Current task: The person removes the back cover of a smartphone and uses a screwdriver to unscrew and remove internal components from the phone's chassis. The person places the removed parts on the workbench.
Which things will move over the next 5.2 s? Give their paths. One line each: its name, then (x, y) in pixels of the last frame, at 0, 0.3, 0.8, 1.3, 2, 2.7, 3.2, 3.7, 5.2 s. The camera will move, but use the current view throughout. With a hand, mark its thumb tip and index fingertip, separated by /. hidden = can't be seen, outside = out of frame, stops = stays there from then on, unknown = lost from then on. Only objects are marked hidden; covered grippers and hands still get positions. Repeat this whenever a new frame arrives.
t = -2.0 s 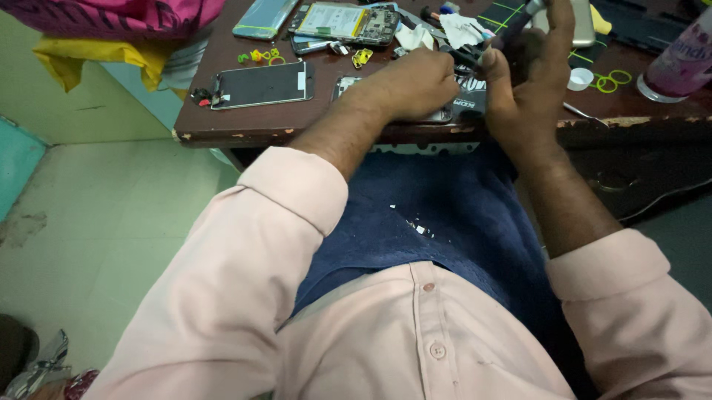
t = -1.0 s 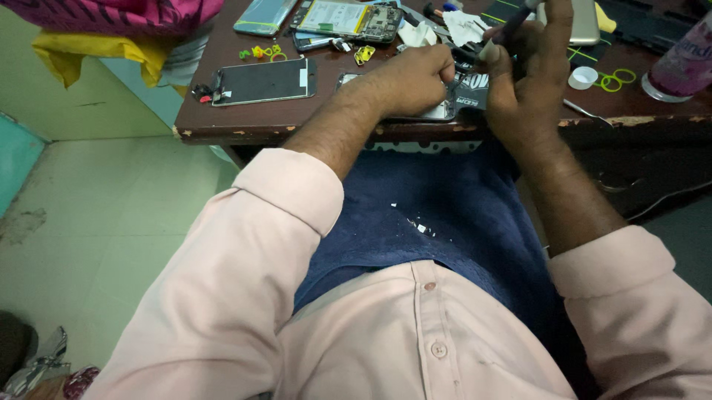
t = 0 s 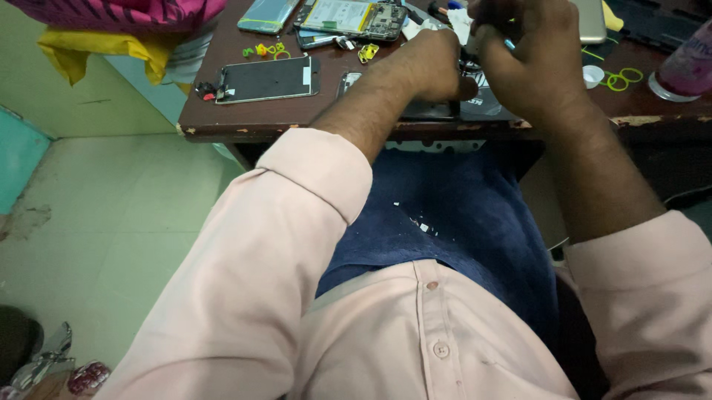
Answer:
purple-handled precision screwdriver: (478, 28) (481, 26) (486, 28) (524, 26) (514, 43) (512, 43) (509, 42) (468, 40) (476, 39)
phone chassis with silver-white plate: (399, 96) (400, 95) (402, 96) (401, 95) (400, 95) (400, 94) (400, 94) (400, 99) (423, 149)
left hand: (470, 93)/(449, 69) (472, 92)/(455, 62) (471, 95)/(459, 65) (471, 93)/(452, 68) (370, 37)/(363, 28) (382, 101)/(379, 92) (388, 99)/(384, 93) (377, 101)/(371, 98) (273, 84)/(268, 74)
right hand: (483, 30)/(487, 13) (480, 31)/(490, 5) (485, 42)/(501, 9) (523, 46)/outside (501, 58)/(563, 8) (506, 67)/(567, 11) (496, 63)/(559, 7) (450, 52)/outside (470, 42)/(500, 8)

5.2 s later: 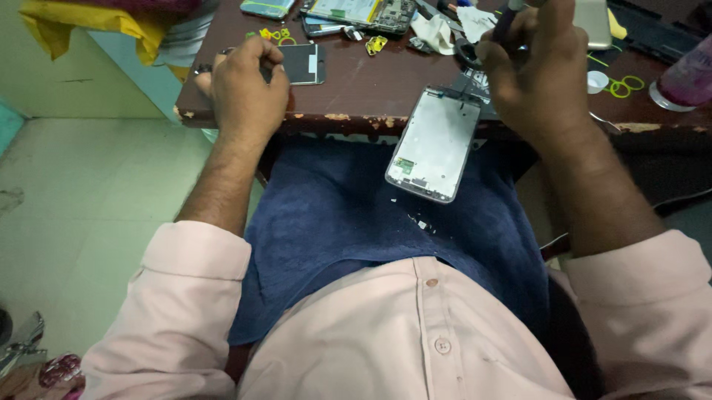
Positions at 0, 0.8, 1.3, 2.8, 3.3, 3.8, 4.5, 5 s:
purple-handled precision screwdriver: (497, 36) (502, 34) (511, 28) (496, 45) (494, 46) (501, 45) stops
phone chassis with silver-white plate: (434, 144) (418, 102) (417, 91) (408, 94) stops
left hand: (281, 71)/(277, 60) (394, 90)/(380, 58) (464, 113)/(440, 72) (482, 108)/(440, 71) stops
right hand: (490, 39)/(526, 5) (487, 39)/outside (489, 42)/outside (491, 18)/(497, 11) (494, 29)/(502, 18) (489, 20)/(496, 11) (503, 28)/(499, 10) (492, 13)/(488, 5)

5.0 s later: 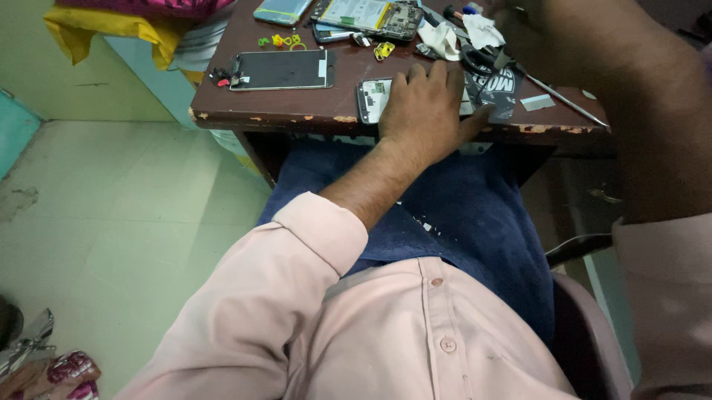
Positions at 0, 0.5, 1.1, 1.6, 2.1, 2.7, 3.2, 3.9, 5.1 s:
purple-handled precision screwdriver: (507, 51) (505, 50) (506, 54) (514, 37) (512, 56) (513, 39) (516, 49) (518, 42) (572, 46)
left hand: (489, 114)/(444, 75) (490, 114)/(443, 76) (488, 113)/(444, 75) (492, 113)/(445, 76) (467, 95)/(468, 72) (479, 98)/(478, 80) (482, 105)/(476, 81) (483, 106)/(480, 75) (483, 91)/(475, 81)
right hand: (501, 22)/(496, 15) (502, 32)/(503, 19) (501, 29)/(505, 17) (499, 28)/(498, 18) (511, 26)/(518, 20) (498, 39)/(504, 23) (509, 27)/(515, 26) (508, 50)/(521, 36) (550, 29)/(563, 30)

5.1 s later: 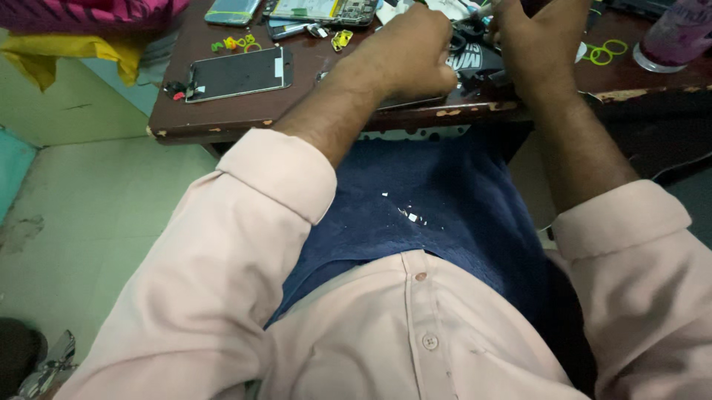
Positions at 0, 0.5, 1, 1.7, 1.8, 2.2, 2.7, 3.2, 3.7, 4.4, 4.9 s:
purple-handled precision screwdriver: (527, 8) (516, 6) (519, 13) outside outside outside (464, 24) (454, 36) (429, 46) (424, 43) (417, 50)
phone chassis with silver-white plate: (387, 89) (384, 87) (384, 87) (384, 87) (384, 87) (384, 87) (384, 85) (384, 86) (383, 85) (373, 84) (373, 82)
left hand: (440, 69)/(431, 59) (252, 30)/(248, 24) (220, 69)/(220, 64) (227, 75)/(224, 71) (225, 74)/(222, 66) (314, 86)/(310, 69) (393, 111)/(380, 77) (398, 120)/(377, 72) (396, 123)/(373, 78) (385, 122)/(361, 78) (384, 122)/(360, 79)
right hand: outside (498, 4)/outside (510, 20)/outside outside outside outside (461, 39)/outside (446, 60)/outside (404, 44)/(416, 7) (425, 24)/outside (405, 23)/(395, 0)

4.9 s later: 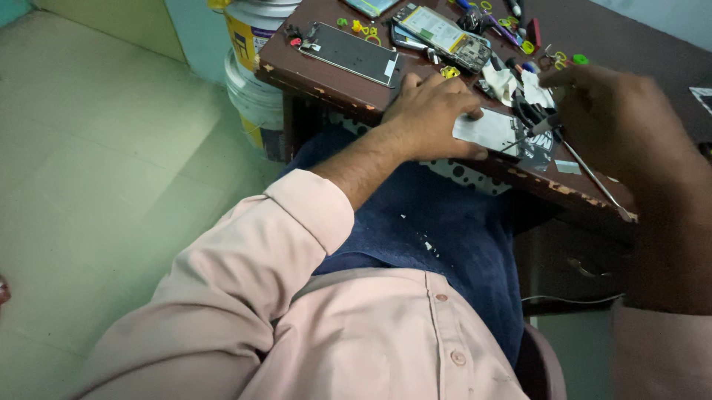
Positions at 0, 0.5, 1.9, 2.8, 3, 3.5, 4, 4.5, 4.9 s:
purple-handled precision screwdriver: (553, 120) (546, 118) (582, 120) hidden hidden (596, 129) (606, 133) (606, 136) (597, 134)
phone chassis with silver-white plate: (469, 124) (467, 124) (470, 136) (469, 138) (468, 138) (472, 136) (482, 129) stops
left hand: (483, 162)/(474, 117) (482, 162)/(472, 117) (512, 147)/(520, 139) (514, 168)/(521, 144) (515, 166)/(517, 145) (516, 164)/(513, 143) (512, 153)/(519, 147) (505, 158)/(521, 138) (504, 158)/(519, 141)
right hand: (559, 96)/(554, 75) (551, 100)/(552, 77) (576, 102)/(587, 65) (568, 103)/(578, 71) (572, 108)/(587, 74) (609, 123)/(618, 124) (618, 129)/(623, 140) (620, 131)/(625, 126) (609, 127)/(613, 111)

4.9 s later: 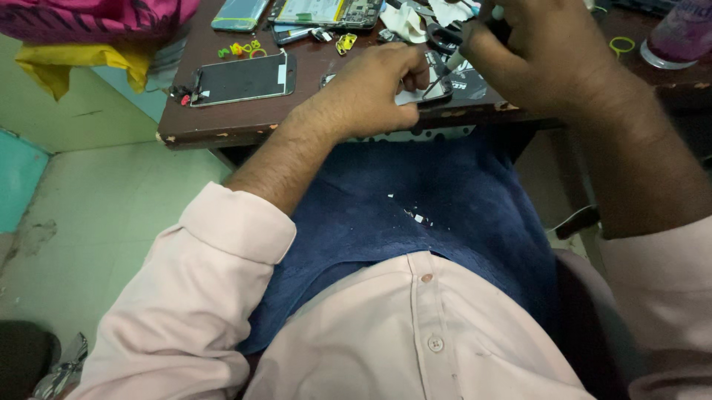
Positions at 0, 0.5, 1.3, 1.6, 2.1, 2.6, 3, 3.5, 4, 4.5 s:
purple-handled precision screwdriver: (469, 44) (465, 45) (438, 47) (443, 52) (486, 141) (465, 178) (462, 179) (461, 178) (466, 170) (449, 174)
phone chassis with silver-white plate: (393, 88) (390, 87) (394, 86) (392, 86) (386, 89) (396, 87) (389, 86) (388, 86) (386, 84) (374, 83)
left hand: (410, 109)/(417, 84) (409, 110)/(417, 86) (416, 104)/(418, 88) (413, 100)/(420, 88) (416, 103)/(423, 93) (425, 87)/(429, 82) (418, 102)/(427, 87) (417, 110)/(421, 75) (421, 102)/(426, 79) (368, 126)/(361, 102)
right hand: (475, 31)/(472, 10) (471, 34)/(473, 13) (425, 44)/(425, 12) (433, 55)/(422, 21) (480, 135)/(483, 119) (458, 175)/(463, 164) (452, 176)/(458, 164) (453, 177)/(463, 157) (460, 170)/(473, 147) (441, 191)/(450, 139)

